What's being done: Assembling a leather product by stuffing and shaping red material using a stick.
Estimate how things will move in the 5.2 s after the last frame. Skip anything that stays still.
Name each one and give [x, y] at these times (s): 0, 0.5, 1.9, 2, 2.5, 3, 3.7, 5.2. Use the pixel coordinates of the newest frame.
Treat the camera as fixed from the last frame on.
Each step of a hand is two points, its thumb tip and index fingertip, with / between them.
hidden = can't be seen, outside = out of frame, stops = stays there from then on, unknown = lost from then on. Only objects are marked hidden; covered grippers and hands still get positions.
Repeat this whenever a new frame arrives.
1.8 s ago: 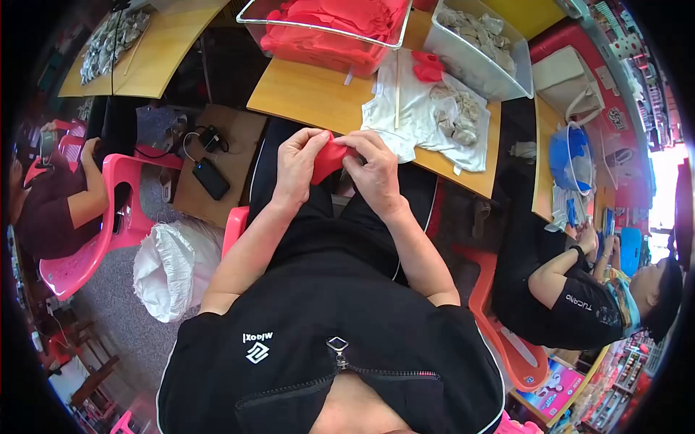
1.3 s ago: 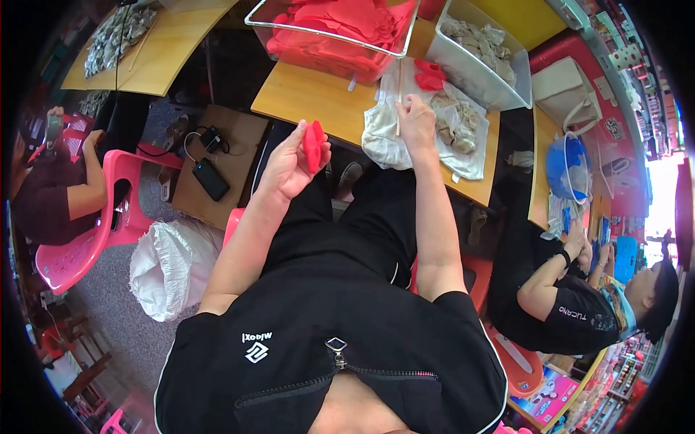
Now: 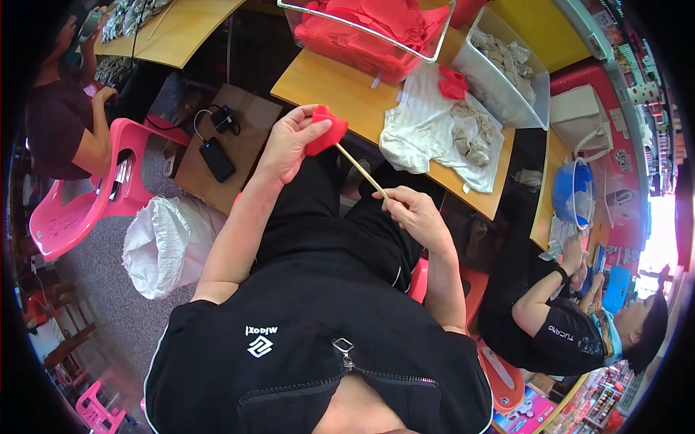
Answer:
red fabric piece: [327, 129] [343, 150] [314, 122] [316, 122] [317, 130] [311, 138] [300, 124] [313, 132]
wooden stick: [362, 169] [357, 177] [329, 147] [331, 147] [332, 152] [336, 155] [336, 144] [350, 148]
left hand: [320, 116]/[320, 105] [354, 151]/[357, 149] [297, 107]/[319, 105] [300, 105]/[320, 103] [308, 116]/[322, 112] [300, 108]/[314, 110] [275, 100]/[287, 102] [296, 113]/[305, 112]
right hand: [389, 199]/[377, 196] [366, 185]/[356, 189] [337, 157]/[326, 162] [341, 158]/[329, 162] [341, 160]/[328, 164] [341, 163]/[330, 169] [354, 162]/[354, 175] [367, 164]/[369, 171]

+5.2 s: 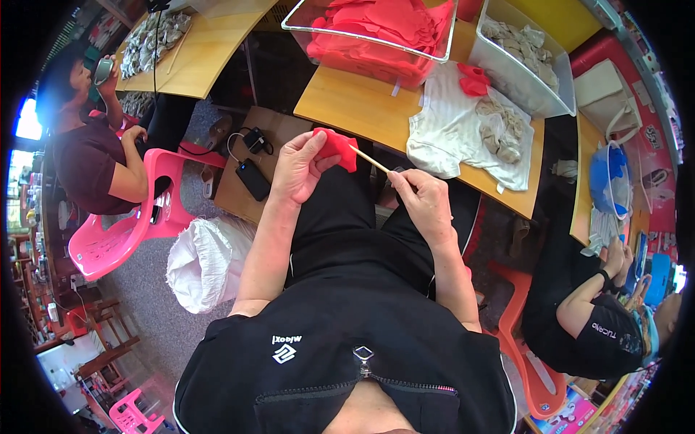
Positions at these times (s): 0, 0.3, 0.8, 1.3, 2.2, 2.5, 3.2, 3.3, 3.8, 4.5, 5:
red fabric piece: [337, 149] [355, 166] [357, 152] [355, 151] [359, 145] [362, 139] [361, 140] [359, 143] [346, 147] [352, 146] [348, 141]
wooden stick: [372, 162] [377, 176] [382, 165] [376, 170] [371, 171] [373, 166] [384, 161] [381, 165] [365, 169] [369, 169] [365, 161]
left hand: [317, 132]/[326, 130] [349, 155]/[355, 151] [344, 140]/[358, 140] [344, 142]/[356, 139] [334, 135]/[350, 141] [340, 139]/[355, 140] [343, 138]/[350, 125] [342, 135]/[349, 125] [333, 130]/[344, 131] [334, 125]/[348, 125] [331, 125]/[347, 124]
right hand: [393, 175]/[397, 181] [386, 181]/[392, 185] [389, 169]/[385, 186] [383, 172]/[378, 192] [376, 177]/[376, 182] [380, 172]/[373, 184] [396, 167]/[388, 182] [391, 169]/[385, 184] [372, 173]/[366, 188] stops

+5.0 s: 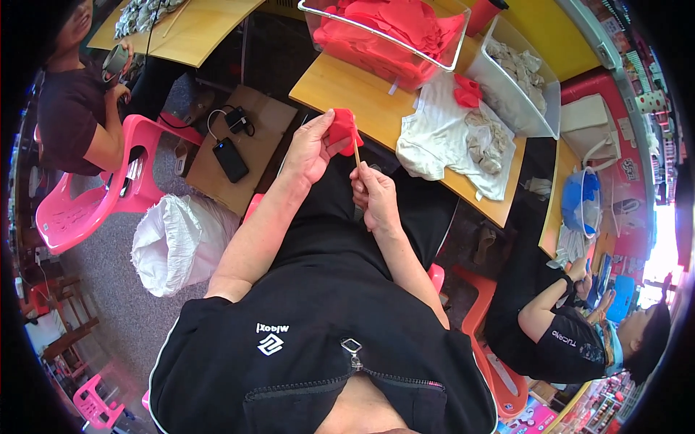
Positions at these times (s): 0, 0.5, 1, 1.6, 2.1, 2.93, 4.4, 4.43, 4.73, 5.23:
red fabric piece: [343, 130] [342, 133] [343, 135] [350, 133] [356, 138] [353, 137] [348, 148] [349, 149] [344, 149] [349, 139]
wooden stick: [356, 152] [357, 155] [358, 158] [357, 149] [362, 157] [358, 155] [366, 164] [366, 164] [357, 165] [364, 160]
left hand: [329, 111]/[344, 113] [330, 115]/[343, 117] [339, 121]/[347, 120] [337, 114]/[348, 113] [350, 120]/[360, 120] [343, 118]/[355, 121] [361, 147]/[363, 143] [362, 149]/[363, 145] [356, 144]/[358, 142] [329, 117]/[341, 117]

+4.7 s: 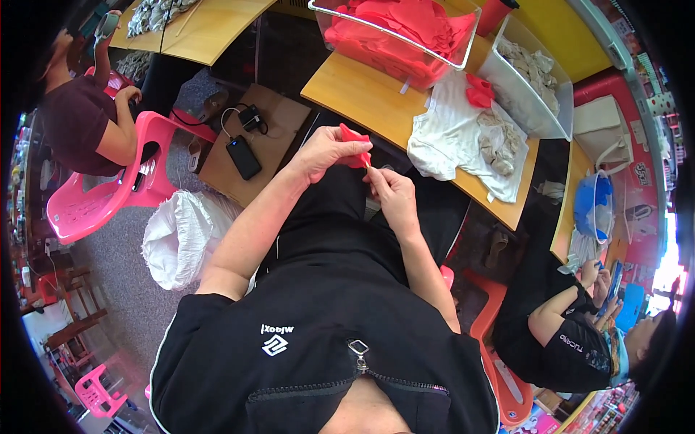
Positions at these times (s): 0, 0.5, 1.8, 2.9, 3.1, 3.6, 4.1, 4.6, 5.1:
red fabric piece: [354, 148] [359, 137] [358, 129] [359, 141] [357, 143] [372, 132] [375, 146] [372, 147] [367, 164]
wooden stick: [367, 164] [374, 159] [368, 157] [372, 163] [371, 162] [383, 158] [415, 127] [412, 131] [378, 132]
left hand: [366, 142]/[368, 141] [340, 115]/[351, 116] [349, 111]/[361, 114] [356, 122]/[364, 123] [356, 124]/[364, 127] [351, 120]/[357, 117] [356, 132]/[361, 133] [345, 124]/[354, 142] [365, 153]/[350, 120]
right hand: [371, 170]/[365, 183] [379, 163]/[369, 177] [373, 162]/[363, 175] [377, 164]/[368, 176] [375, 164]/[368, 176] [382, 160]/[388, 156] [401, 145]/[394, 144] [392, 147]/[392, 151] [379, 158]/[382, 158]

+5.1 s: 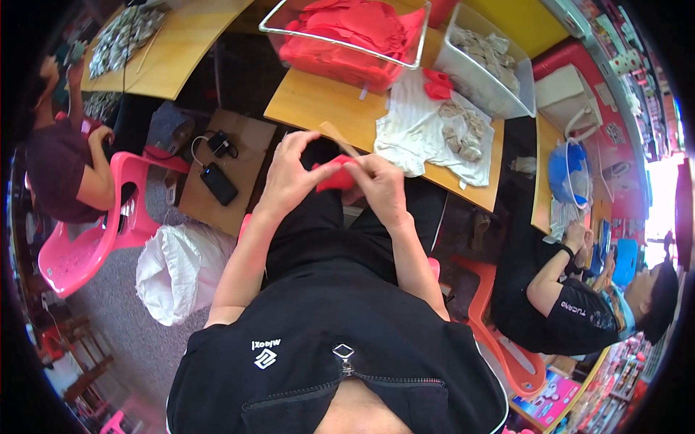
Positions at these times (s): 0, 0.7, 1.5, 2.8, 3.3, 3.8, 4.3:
red fabric piece: [337, 175] [326, 170] [320, 170] [329, 169] stops
wooden stick: [342, 143] [414, 118] stops
left hand: [333, 164]/[315, 135] [331, 169]/[334, 168] [321, 166]/[324, 164] [331, 164]/[334, 163] unknown
right hand: [347, 167]/[350, 166] [426, 114]/[431, 104] [469, 124]/[472, 122] [436, 141]/[440, 135] [443, 136]/[443, 135] [449, 136]/[457, 136] [437, 141]/[446, 142]

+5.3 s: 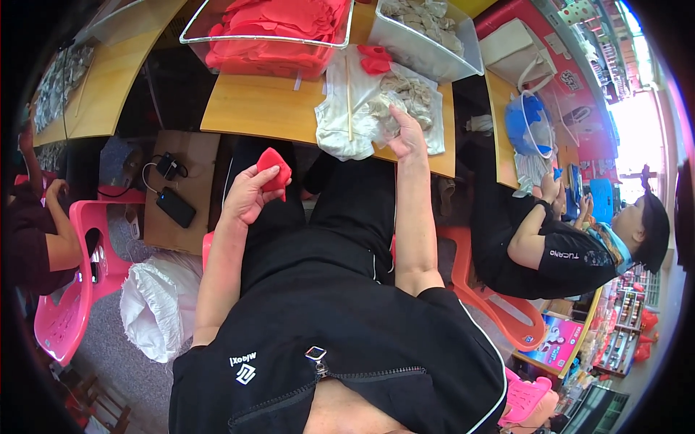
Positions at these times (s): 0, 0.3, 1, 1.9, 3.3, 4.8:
beige mesh fabric piece: [387, 124] [378, 125] [387, 114] [388, 119] [307, 172] [303, 167]
right hand: [391, 106]/[388, 101] [392, 103]/[386, 97] [387, 111]/[391, 97] [400, 107]/[393, 101] [297, 166]/[296, 158] [293, 168]/[294, 163]

